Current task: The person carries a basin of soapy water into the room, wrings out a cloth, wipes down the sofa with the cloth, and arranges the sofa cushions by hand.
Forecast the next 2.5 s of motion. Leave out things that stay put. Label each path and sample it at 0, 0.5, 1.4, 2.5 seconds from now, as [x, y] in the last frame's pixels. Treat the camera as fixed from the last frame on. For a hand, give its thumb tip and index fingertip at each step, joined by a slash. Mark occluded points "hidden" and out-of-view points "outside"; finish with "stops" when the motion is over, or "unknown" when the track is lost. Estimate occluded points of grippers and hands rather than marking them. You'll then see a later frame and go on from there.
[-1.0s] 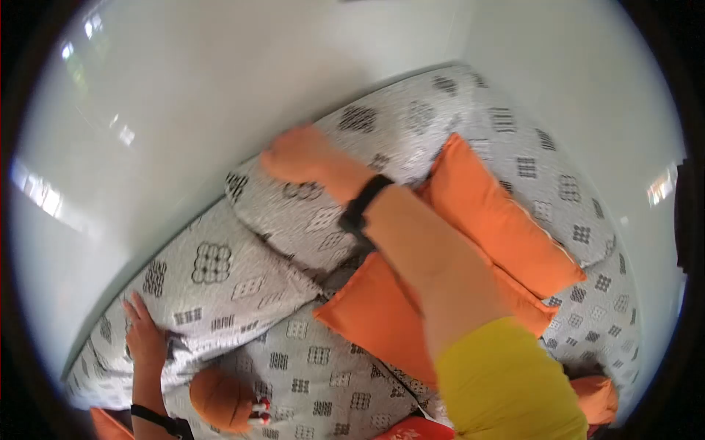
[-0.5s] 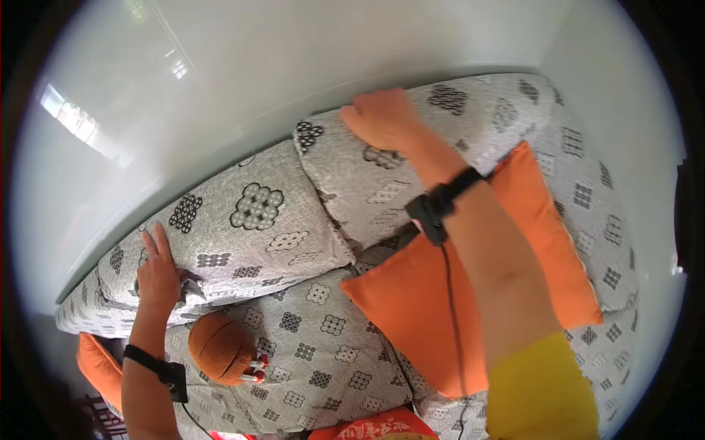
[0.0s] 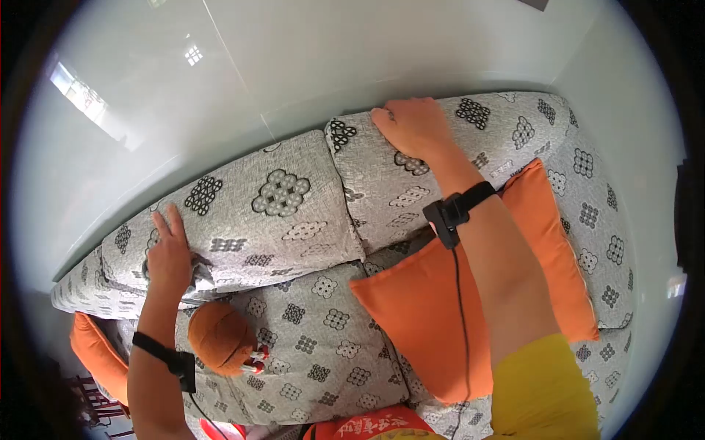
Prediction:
small grey cloth: [196, 271] [194, 268] [158, 272] [195, 274]
right hand: [382, 115]/[395, 121] [309, 134]/[310, 128] [273, 152]/[305, 142] [409, 99]/[414, 106]

